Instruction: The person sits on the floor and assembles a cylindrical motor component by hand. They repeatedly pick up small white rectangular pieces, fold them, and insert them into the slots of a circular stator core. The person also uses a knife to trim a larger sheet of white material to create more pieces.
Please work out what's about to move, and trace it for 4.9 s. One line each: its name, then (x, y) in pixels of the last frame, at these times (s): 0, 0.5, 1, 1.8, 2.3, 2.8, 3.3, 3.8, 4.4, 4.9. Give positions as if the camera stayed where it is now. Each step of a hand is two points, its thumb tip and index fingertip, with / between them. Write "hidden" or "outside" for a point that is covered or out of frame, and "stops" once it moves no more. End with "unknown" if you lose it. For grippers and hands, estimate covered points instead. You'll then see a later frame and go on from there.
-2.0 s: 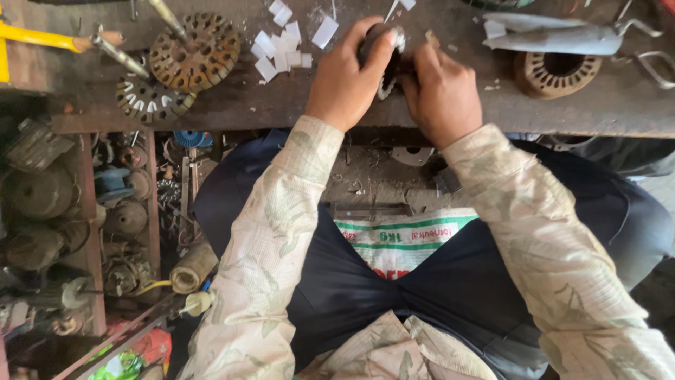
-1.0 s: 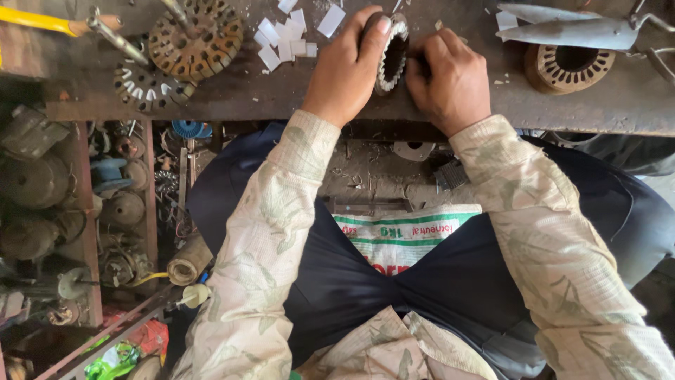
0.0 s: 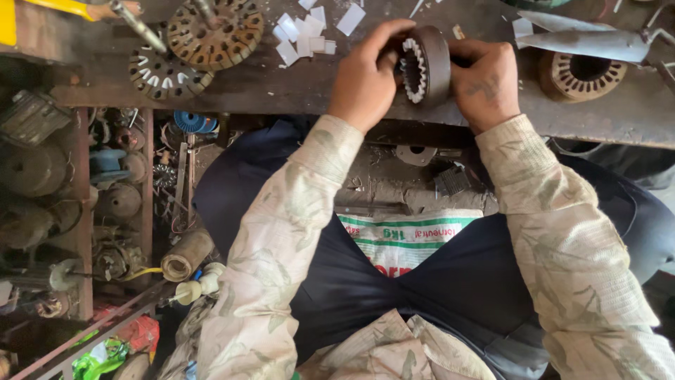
dark stator core with white slot liners: (425, 65) (405, 66) (433, 76) stops
small white insulation piece: (351, 18) (351, 18) (355, 14) (461, 35) (460, 29) (474, 31) (452, 46) (460, 44) (471, 27) (469, 31)
left hand: (399, 51)/(411, 21) (384, 40)/(386, 18) (351, 21)/(341, 13) (459, 37)/(453, 32) (452, 26)/(452, 28) (461, 32)/(462, 12) (452, 17)/(452, 22) (453, 39)/(449, 42) (461, 25)/(451, 10) (456, 31)/(455, 23)
right hand: (439, 56)/(441, 48) (441, 57)/(443, 44) (458, 46)/(460, 38) (470, 45)/(479, 33) (472, 47)/(482, 28) (490, 15)/(497, 18) (467, 20)/(484, 24) (454, 58)/(475, 42) (486, 22)/(496, 9) (477, 36)/(486, 29)

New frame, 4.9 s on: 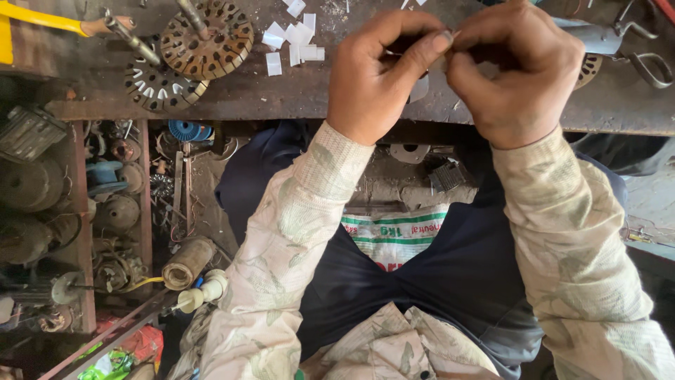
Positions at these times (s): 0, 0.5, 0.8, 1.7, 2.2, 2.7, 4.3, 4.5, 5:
small white insulation piece: (449, 42) (436, 61) (454, 46) (447, 66) (459, 46) (452, 43) (509, 23) (453, 30) (470, 22)
left hand: (438, 43)/(437, 35) (436, 38)/(434, 39) (442, 41)/(444, 26) (437, 49)/(444, 44) (462, 60)/(452, 29) (447, 50)/(440, 47) (421, 5)/(403, 4) (462, 37)/(438, 9) (456, 29)/outside
right hand: (458, 46)/(466, 40) (450, 46)/(457, 35) (473, 25)/(477, 28) (449, 69)/(464, 58) (473, 34)/(480, 38) (453, 43)/(467, 31) (517, 45)/(533, 19) (487, 47)/(488, 25) (492, 36)/(492, 25)

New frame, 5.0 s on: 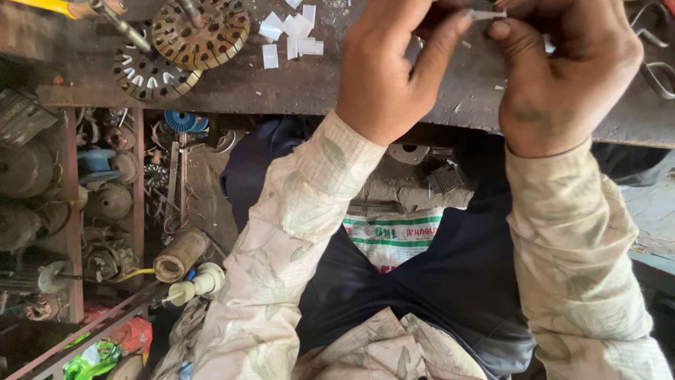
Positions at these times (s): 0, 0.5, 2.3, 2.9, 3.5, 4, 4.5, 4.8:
dark stator core with white slot liners: (416, 51) (416, 51) (416, 51) (416, 51) (416, 55) (393, 47) (398, 47) (398, 50)
small white insulation piece: (485, 15) (491, 25) (496, 14) (454, 32) (459, 25) (415, 46) (424, 52) (417, 67)
left hand: (470, 22)/outside (475, 37)/(473, 23) (440, 1)/outside (432, 23)/(437, 16) (435, 52)/outside (380, 34)/(384, 4) (394, 35)/(399, 4) (394, 36)/(400, 8)
right hand: (507, 31)/(508, 19) (496, 39)/(494, 8) (519, 10)/(526, 7) (464, 62)/(473, 19) (480, 27)/(481, 13) (421, 54)/(421, 42) (426, 69)/(440, 42) (425, 59)/(428, 53)

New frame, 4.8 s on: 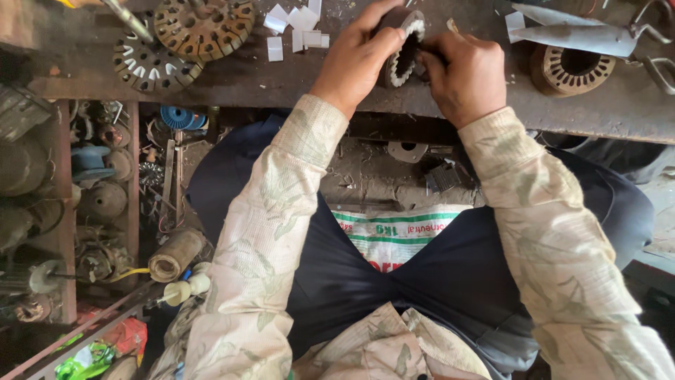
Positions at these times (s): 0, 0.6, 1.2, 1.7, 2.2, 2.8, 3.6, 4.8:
dark stator core with white slot liners: (401, 47) (391, 45) (403, 49) (426, 57) (418, 54) stops
left hand: (396, 33)/(402, 5) (386, 35)/(388, 3) (411, 47)/(402, 7) (398, 47)/(413, 9) (392, 44)/(401, 11) (379, 49)/(404, 8) (393, 50)/(394, 9) (391, 45)/(397, 16)
right hand: (426, 57)/(429, 51) (423, 61)/(422, 48) (432, 48)/(436, 40) (431, 47)/(438, 37) (443, 51)/(445, 42) (445, 52)/(444, 41) (440, 51)/(441, 42) (448, 57)/(441, 44)

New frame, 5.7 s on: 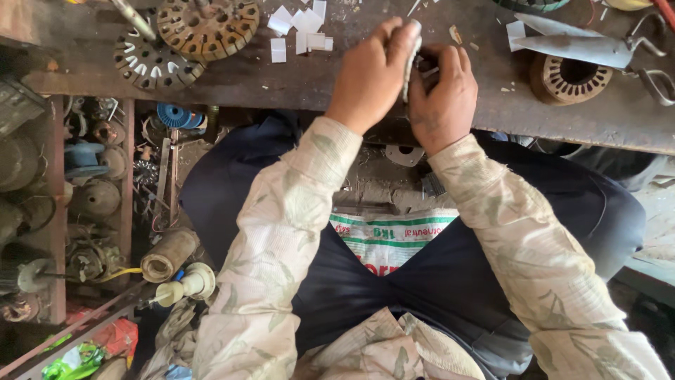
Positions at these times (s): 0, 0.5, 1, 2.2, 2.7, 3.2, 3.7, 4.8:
dark stator core with white slot liners: (407, 60) (405, 61) (411, 63) (429, 56) (412, 55) (412, 55) (434, 36) outside
small white insulation piece: (516, 35) (516, 35) (516, 35) (516, 35) (516, 35) (516, 35) (508, 32) (461, 82)
left hand: (412, 27)/(404, 23) (399, 14)/(405, 18) (413, 26)/(413, 12) (431, 26)/(407, 55) unknown
right hand: (418, 68)/(430, 50) (423, 61)/(430, 59) (427, 60)/(426, 65) (437, 89)/(433, 76) (508, 60)/(503, 53) (575, 19)/(571, 5) (477, 96)/(497, 45) (463, 95)/(474, 72)

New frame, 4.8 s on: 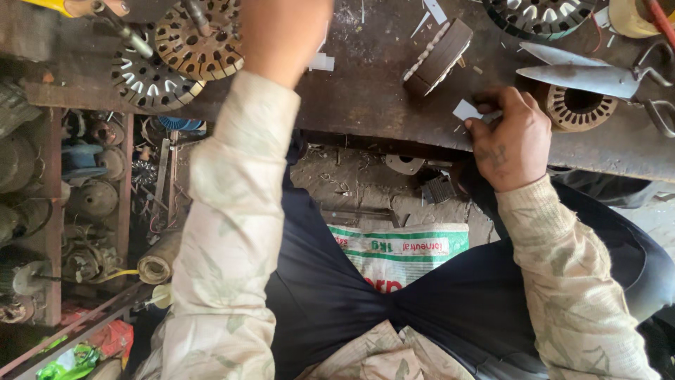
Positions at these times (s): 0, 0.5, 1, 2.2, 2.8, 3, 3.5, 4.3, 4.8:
dark stator core with white slot liners: (438, 57) (438, 57) (438, 57) (473, 42) (421, 29) (414, 35) (437, 50) (435, 48) (438, 41)
small white insulation piece: (467, 111) (459, 113) (506, 91) hidden outside (666, 84) (595, 99) (504, 94) (501, 95)
large white insulation sheet: hidden hidden outside (367, 9) (378, 7) (380, 12) (396, 19) (410, 15) (410, 17)
right hand: (469, 124)/(481, 102) (460, 122)/(474, 111) (496, 102)/(511, 72) outside outside outside (599, 102)/(628, 53) (519, 90)/(529, 78) (517, 88)/(523, 76)

